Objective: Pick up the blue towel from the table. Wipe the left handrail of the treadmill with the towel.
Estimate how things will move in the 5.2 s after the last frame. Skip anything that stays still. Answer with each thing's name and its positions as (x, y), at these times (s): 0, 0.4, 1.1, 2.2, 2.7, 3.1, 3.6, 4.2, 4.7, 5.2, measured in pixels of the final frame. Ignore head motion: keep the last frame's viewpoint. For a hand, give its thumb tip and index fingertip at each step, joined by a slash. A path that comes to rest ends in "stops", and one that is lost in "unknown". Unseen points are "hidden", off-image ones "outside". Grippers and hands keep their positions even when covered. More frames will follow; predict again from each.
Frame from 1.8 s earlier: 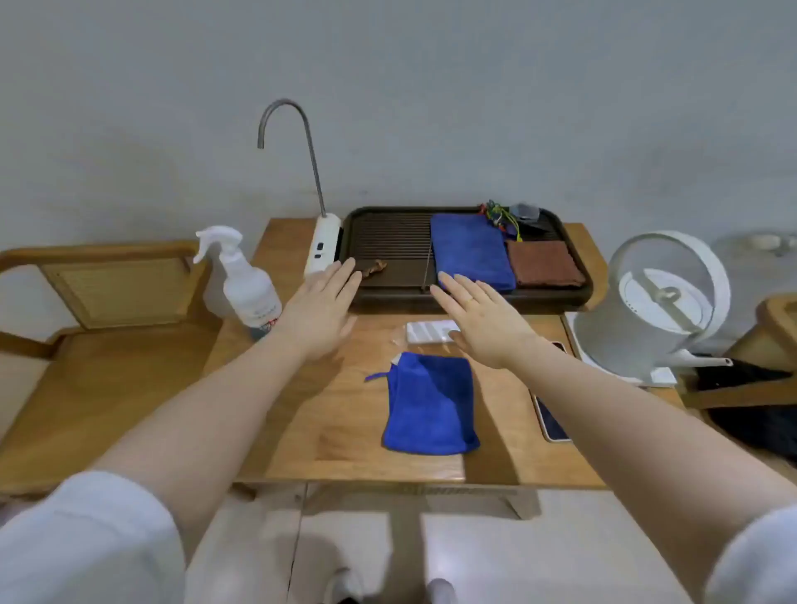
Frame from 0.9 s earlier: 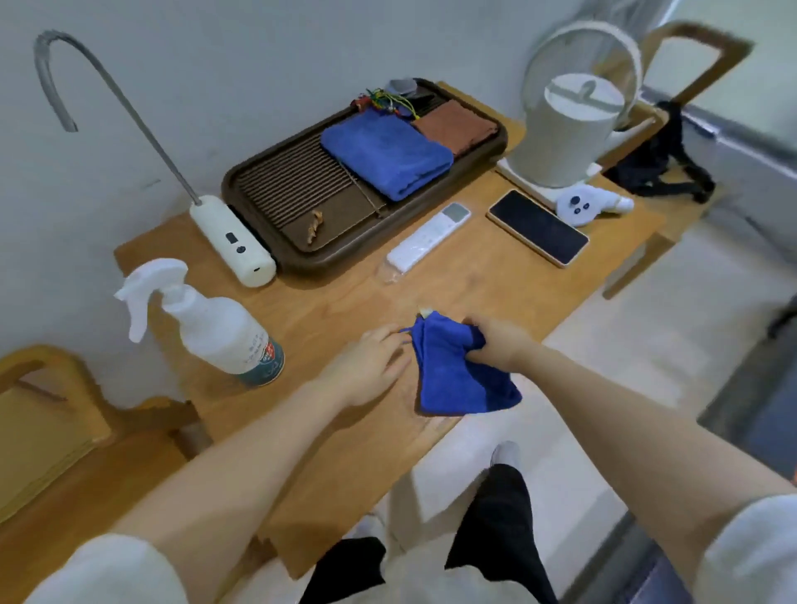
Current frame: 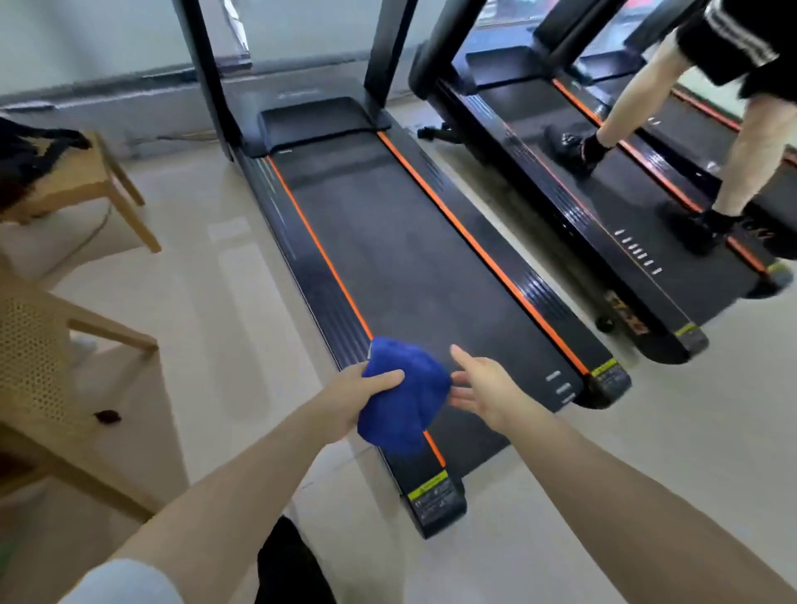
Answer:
bright blue towel with hanging loop: (403, 396) (451, 329) (426, 166) outside outside outside outside outside outside outside
left hand: (400, 375)/(401, 370) (434, 295)/(439, 289) (412, 188)/(410, 185) outside outside outside outside outside outside outside
right hand: (447, 350)/(453, 362) (465, 315)/(453, 323) (435, 153)/(429, 160) outside outside outside outside outside outside outside

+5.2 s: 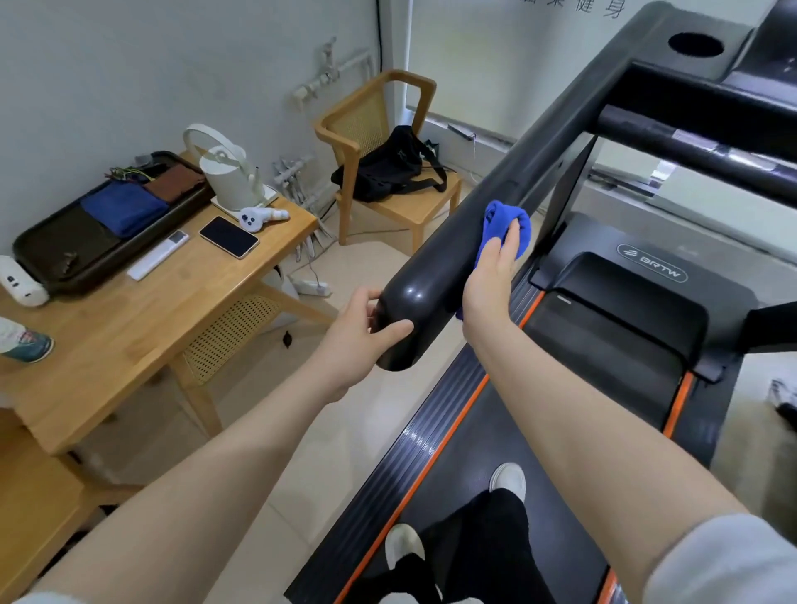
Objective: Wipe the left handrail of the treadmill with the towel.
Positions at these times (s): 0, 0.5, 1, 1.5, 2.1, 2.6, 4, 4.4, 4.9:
bright blue towel with hanging loop: (501, 237) (437, 292) (461, 210) (473, 172) (474, 186) (498, 196) (548, 192) (537, 211) (563, 161)
left hand: (409, 321)/(393, 292) (410, 319)/(395, 294) (408, 328)/(395, 297) (409, 327)/(412, 273) (486, 244)/(439, 239) (473, 250)/(445, 233) (514, 227)/(490, 162) (512, 225)/(486, 170) (545, 187)/(503, 177)
right hand: (494, 238)/(511, 211) (423, 308)/(434, 264) (393, 236)/(402, 240) (416, 223)/(430, 230) (447, 209)/(452, 221) (464, 223)/(448, 211) (536, 192)/(551, 164) (538, 204)/(544, 179) (544, 193)/(539, 157)

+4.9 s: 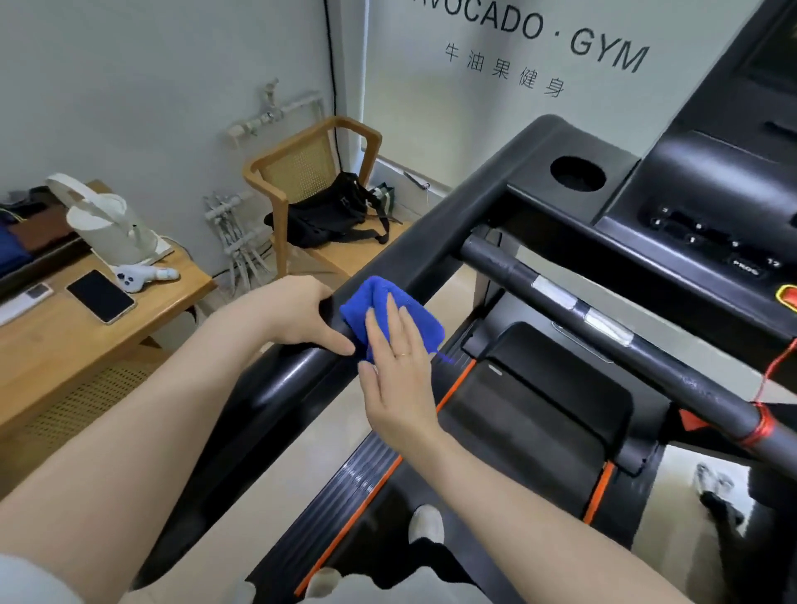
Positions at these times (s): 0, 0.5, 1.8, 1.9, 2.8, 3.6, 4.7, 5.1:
bright blue towel with hanging loop: (391, 314) (410, 238) (427, 250) (456, 246) (395, 236) (448, 189) (497, 141) (540, 147)
left hand: (360, 349)/(332, 316) (351, 343)/(321, 297) (350, 322)/(333, 287) (333, 303)/(338, 296) (321, 293)/(323, 317) (417, 262)/(399, 253) (502, 187)/(473, 161) (502, 199)/(483, 153)
right hand: (362, 353)/(366, 304) (322, 251)/(358, 282) (409, 270)/(436, 237) (433, 257)/(460, 239) (311, 249)/(342, 275) (373, 207)/(394, 235) (505, 123)/(496, 137) (495, 146)/(486, 158)

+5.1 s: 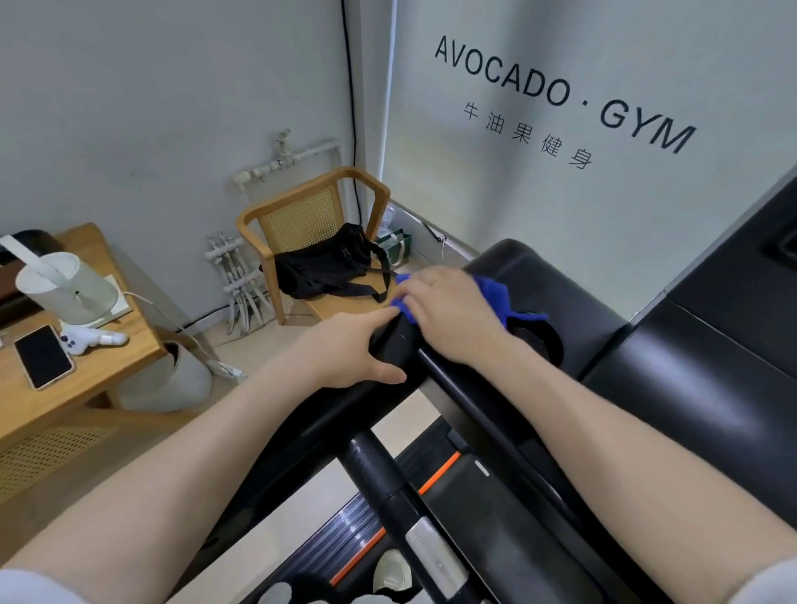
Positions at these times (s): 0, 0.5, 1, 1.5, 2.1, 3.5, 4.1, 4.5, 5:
bright blue towel with hanging loop: (478, 298) (529, 254) (488, 285) (459, 329) (511, 337) (561, 286) (435, 333) (552, 348) (513, 375)
left hand: (408, 371)/(403, 294) (410, 369)/(409, 295) (409, 370)/(405, 297) (408, 371)/(403, 297) (410, 370)/(404, 295) (424, 366)/(437, 285) (425, 365)/(417, 271) (425, 362)/(427, 286) (426, 360)/(428, 289)
right hand: (414, 293)/(409, 300) (512, 238)/(508, 244) (474, 292)/(473, 266) (459, 346)/(458, 330) (522, 342)/(492, 337) (538, 293)/(544, 278) (441, 346)/(422, 340) (559, 362)/(555, 364) (508, 338)/(495, 347)

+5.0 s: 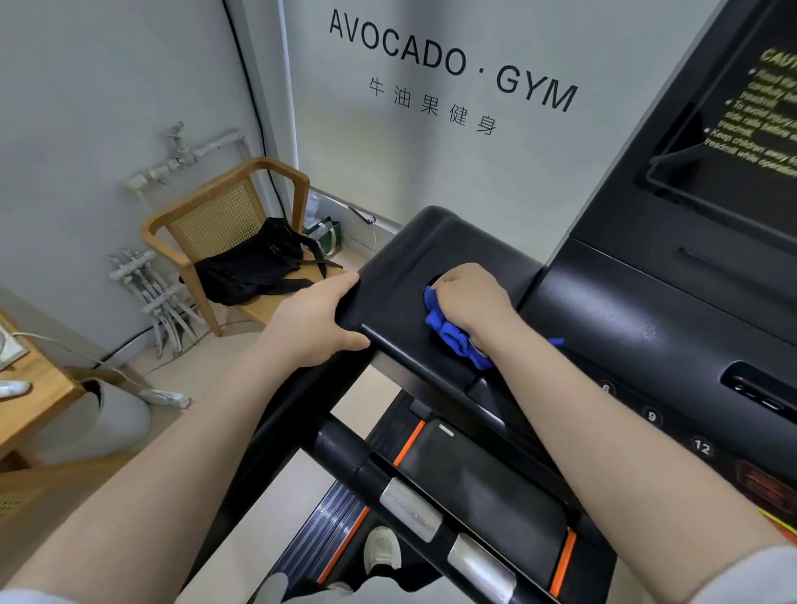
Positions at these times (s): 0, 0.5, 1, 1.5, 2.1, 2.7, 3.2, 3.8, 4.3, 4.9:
bright blue towel with hanging loop: (455, 331) (417, 316) (329, 429) (340, 436) (331, 448) (410, 473) (351, 453) (344, 424) (338, 430) (353, 391)
left hand: (371, 334)/(361, 265) (359, 324)/(359, 275) (298, 407)/(291, 329) (295, 404)/(292, 327) (294, 403)/(288, 329) (292, 401)/(289, 328) (292, 401)/(289, 329) (293, 396)/(289, 327) (291, 394)/(290, 325) (289, 391)/(292, 324)
right hand: (444, 299)/(434, 309) (405, 331)/(397, 331) (333, 410)/(333, 408) (358, 387)/(357, 394) (370, 429)/(383, 434) (435, 489)/(428, 491) (367, 438)/(371, 433) (346, 404)/(344, 387) (339, 502)/(311, 498) (359, 372)/(356, 385)

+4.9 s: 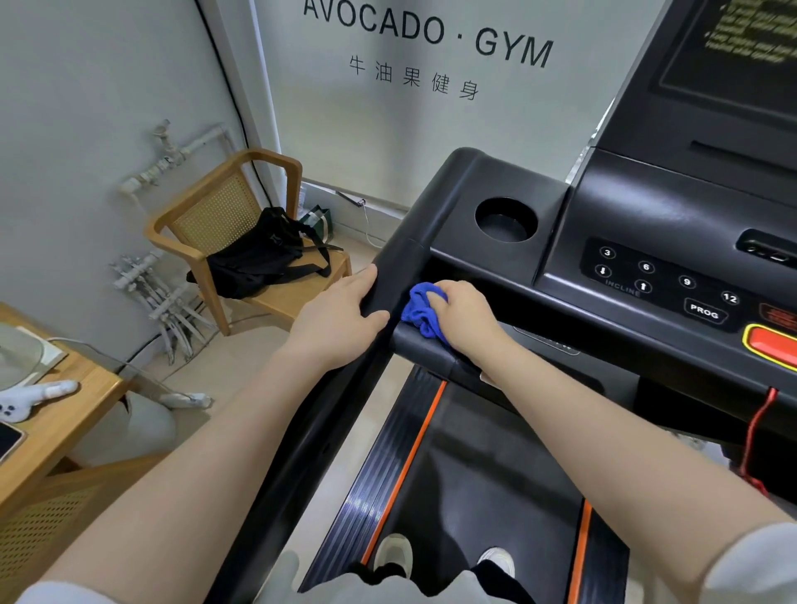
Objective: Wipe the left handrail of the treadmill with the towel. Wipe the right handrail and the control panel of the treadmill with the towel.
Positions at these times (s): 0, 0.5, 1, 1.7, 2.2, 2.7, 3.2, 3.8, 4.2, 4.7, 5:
bright blue towel with hanging loop: (426, 310) (420, 310) (466, 319) (583, 402) (540, 391) (633, 428) (564, 415) (589, 424) (653, 445) (721, 410) outside
left hand: (386, 303)/(375, 250) (387, 304)/(374, 251) (366, 283)/(374, 261) (515, 418)/(512, 363) (507, 398)/(500, 368) (510, 402)/(505, 356) (473, 374)/(510, 347) (507, 399)/(508, 356) (499, 392)/(506, 365) (650, 478)/(647, 408) (743, 524)/(746, 443)
right hand: (431, 291)/(427, 305) (434, 288)/(438, 305) (475, 286)/(466, 307) (610, 392)/(610, 409) (540, 372)/(549, 385) (647, 416)/(649, 449) (535, 413)/(559, 386) (542, 422)/(562, 391) (646, 435)/(659, 442) (771, 393)/(748, 414) outside

